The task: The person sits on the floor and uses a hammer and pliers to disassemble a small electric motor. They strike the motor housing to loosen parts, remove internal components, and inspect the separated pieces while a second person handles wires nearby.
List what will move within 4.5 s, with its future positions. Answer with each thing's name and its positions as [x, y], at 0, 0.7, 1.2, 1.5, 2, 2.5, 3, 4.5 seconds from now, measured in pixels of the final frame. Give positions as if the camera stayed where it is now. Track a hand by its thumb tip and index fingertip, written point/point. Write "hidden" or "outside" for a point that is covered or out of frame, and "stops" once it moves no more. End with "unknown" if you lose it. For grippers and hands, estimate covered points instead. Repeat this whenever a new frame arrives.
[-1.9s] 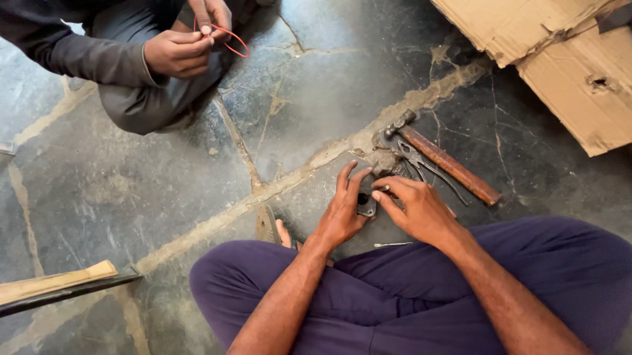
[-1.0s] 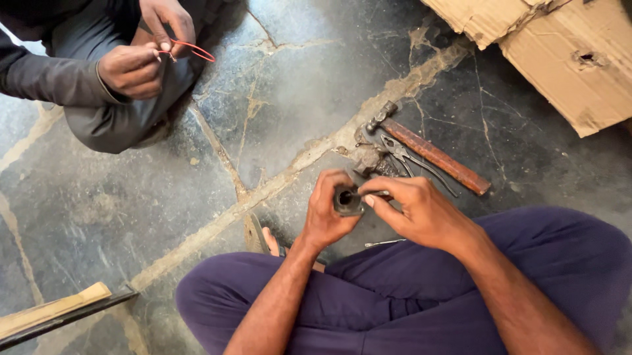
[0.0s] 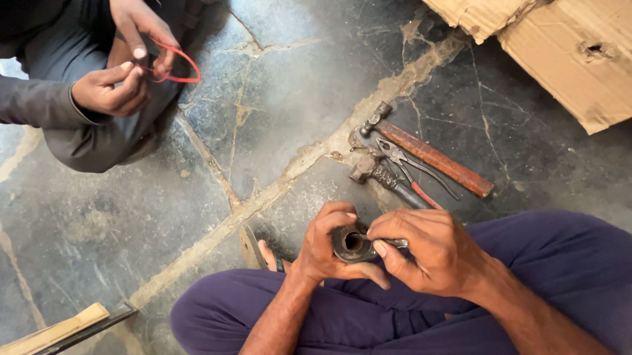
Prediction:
ball-peen hammer with wooden handle: [427, 153] [427, 153] [427, 153] [427, 153] [434, 149] [471, 298] hidden outside
cylindrical metal motor housing: [354, 243] [339, 241] [335, 232] [339, 229] [323, 226] [304, 231] [309, 228] [293, 226]
short flat metal chisel: [389, 242] [381, 245] [373, 225] [370, 216] [358, 215] [330, 221] [335, 219] [292, 199]
left hand: [380, 282]/[348, 218] [357, 236]/[343, 224] [353, 228]/[349, 217] [357, 220]/[351, 215] [344, 221]/[333, 219] [317, 226]/[304, 225] [328, 223]/[315, 221] [295, 210]/[293, 207]
right hand: [379, 245]/[378, 234] [371, 249]/[367, 235] [360, 239]/[355, 228] [391, 204]/[383, 173] [438, 158]/[449, 142] [476, 328]/[501, 261] [478, 345]/[503, 269] [508, 311]/[527, 251]

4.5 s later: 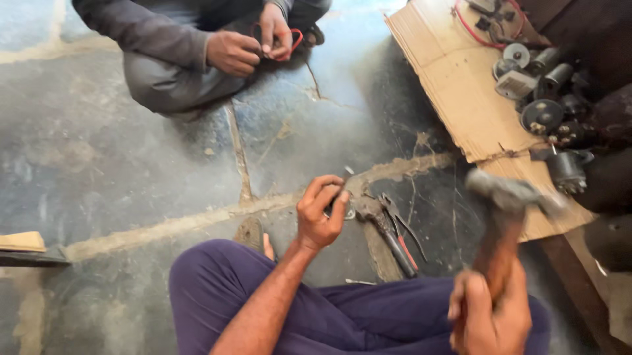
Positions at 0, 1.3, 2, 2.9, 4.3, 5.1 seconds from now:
ball-peen hammer with wooden handle: [499, 247] [395, 206] [413, 205] [413, 205] [454, 231] [450, 254]
cylindrical metal motor housing: [333, 202] [338, 223] [363, 252] [369, 230] [357, 201] [352, 194]
short flat metal chisel: [343, 181] [321, 186] [375, 222] hidden [373, 193] [367, 194]
left hand: [341, 190]/[340, 188] [330, 196]/[338, 202] [379, 236]/[376, 241] [383, 249]/[375, 225] [378, 211]/[370, 192] [373, 206]/[366, 191]
right hand: [477, 278]/[489, 247] [397, 220]/[409, 200] [379, 218]/[384, 205] [394, 211]/[394, 196] [451, 273]/[464, 242] [439, 297]/[446, 264]

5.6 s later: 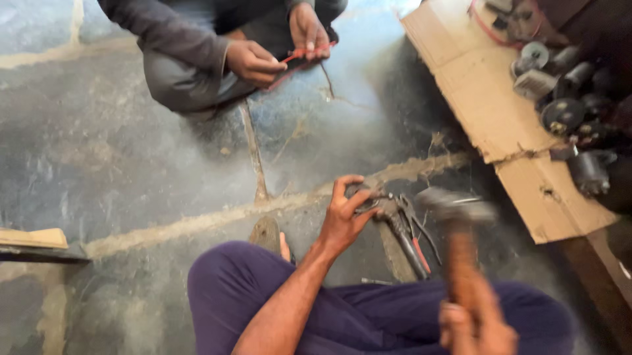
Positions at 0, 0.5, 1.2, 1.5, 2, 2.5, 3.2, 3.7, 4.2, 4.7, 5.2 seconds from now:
ball-peen hammer with wooden handle: [461, 261] [478, 272] [523, 238] [411, 192] [432, 213] stops
cylindrical metal motor housing: [359, 199] [363, 204] [349, 200] [309, 203] [293, 220] [318, 221] [350, 222] [348, 228] [346, 226] [355, 222] [357, 221]
round metal motor end cap: hidden hidden hidden [333, 214] [333, 214] [377, 215] [434, 217] [430, 224] [439, 219] hidden hidden
short flat metal chisel: [374, 199] [377, 204] [355, 191] [281, 185] [298, 192] hidden hidden hidden hidden [344, 210] [342, 208]
left hand: [379, 213]/[375, 195] [382, 218]/[377, 200] [366, 208]/[357, 192] [293, 180]/[302, 184] [313, 201]/[312, 199] [390, 259]/[373, 245] [344, 199]/[347, 208] [346, 200]/[336, 208] [343, 201]/[340, 214] [361, 208]/[348, 209] [356, 203]/[348, 209]
right hand: [453, 305]/[467, 271] [428, 302]/[440, 265] [472, 261]/[502, 233] [410, 208]/[422, 184] [341, 193]/[337, 192] [357, 222]/[363, 225] [358, 241]/[375, 209] [364, 237]/[373, 226] [362, 234]/[369, 212] stops

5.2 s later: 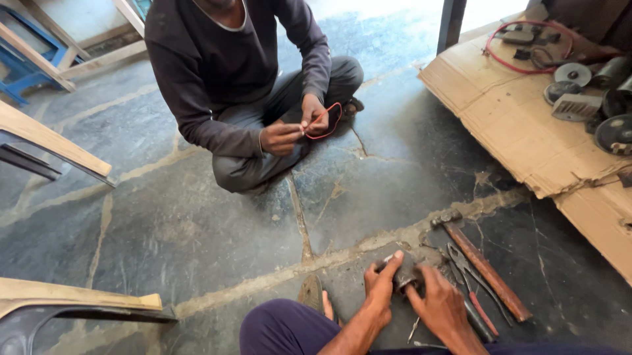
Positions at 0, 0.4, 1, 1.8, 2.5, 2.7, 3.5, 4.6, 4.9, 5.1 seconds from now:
ball-peen hammer with wooden handle: [482, 266] [482, 266] [474, 254] [449, 304] [461, 305] [474, 310] [473, 317] [493, 314] [498, 315] [434, 314]
cylindrical metal motor housing: [403, 274] [397, 257] [415, 270] [407, 260] [412, 267] [410, 266] [400, 258] [415, 268] [408, 264] [405, 270]
left hand: [398, 255]/[394, 261] [418, 264]/[387, 237] [437, 286]/[410, 243] [424, 266]/[385, 221] [418, 271]/[391, 227] [421, 270]/[388, 228] [422, 263]/[366, 227] [437, 280]/[388, 224] [433, 272]/[378, 224] [433, 280]/[387, 230]
right hand: [410, 285]/[419, 267] [413, 280]/[416, 273] [475, 262]/[495, 243] [475, 338]/[480, 289] [475, 338]/[490, 293] [487, 341]/[497, 296] [472, 332]/[471, 303] [491, 345]/[519, 308] outside/[527, 317] [453, 348]/[464, 304]

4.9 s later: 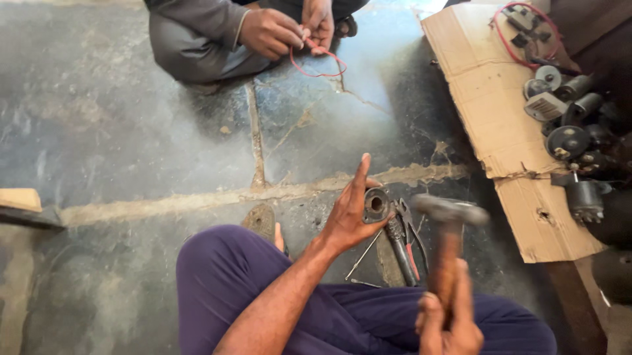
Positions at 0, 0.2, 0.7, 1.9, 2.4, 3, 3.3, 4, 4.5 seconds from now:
ball-peen hammer with wooden handle: [444, 261] [398, 255] [399, 249] [425, 194] [408, 202] [431, 218] stops
cylindrical metal motor housing: [374, 205] [370, 211] [368, 207] [360, 201] [358, 196] [359, 212] [352, 204] [308, 199] [331, 210]
left hand: [390, 217]/[360, 159] [388, 224]/[370, 167] [387, 217]/[356, 158] [383, 217]/[362, 160] [376, 213]/[362, 165] [360, 232]/[369, 190] [367, 215]/[351, 184] [307, 177]/[305, 181] [327, 184]/[330, 191]
right hand: [425, 293]/[458, 264] [397, 284]/[420, 249] [399, 278]/[422, 245] [425, 215]/[435, 188] [401, 221]/[407, 206] [363, 272]/[354, 255] [373, 242]/[366, 234] [382, 228]/[384, 215] [363, 240]/[373, 216]

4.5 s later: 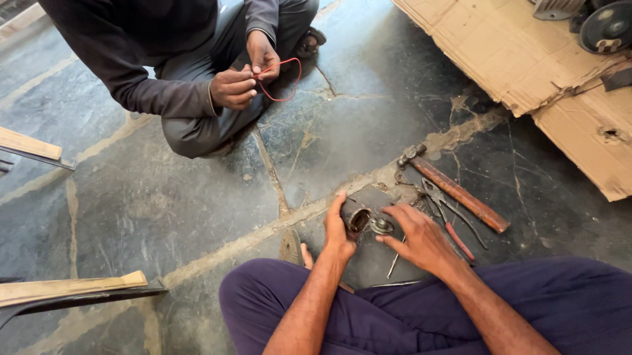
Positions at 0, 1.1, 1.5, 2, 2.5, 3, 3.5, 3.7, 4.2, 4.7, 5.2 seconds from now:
cylindrical metal motor housing: [354, 215] [359, 216] [359, 216] [357, 218] [352, 216] [355, 217] [358, 218] [350, 216] [371, 204] [387, 203] [381, 219]
round metal motor end cap: [381, 226] [378, 230] [382, 221] [389, 217] [385, 204] [386, 208] [394, 213] [384, 207] [397, 204] [400, 226] [389, 236]
left hand: [341, 193]/[350, 197] [350, 196]/[361, 196] [346, 196]/[365, 197] [344, 197]/[361, 197] [336, 194]/[355, 196] [342, 196]/[362, 198] [344, 196]/[368, 197] [334, 194]/[355, 197] [348, 188]/[374, 197] [393, 212]/[388, 194] [393, 214]/[387, 215]
right hand: [380, 238]/[385, 211] [387, 228]/[383, 223] [397, 209]/[386, 207] [387, 217]/[382, 216] [372, 237]/[384, 201] [385, 218]/[381, 227] [389, 216]/[387, 236] [378, 224]/[378, 220] [388, 215]/[392, 209] [406, 209]/[400, 211] [406, 213]/[405, 213]

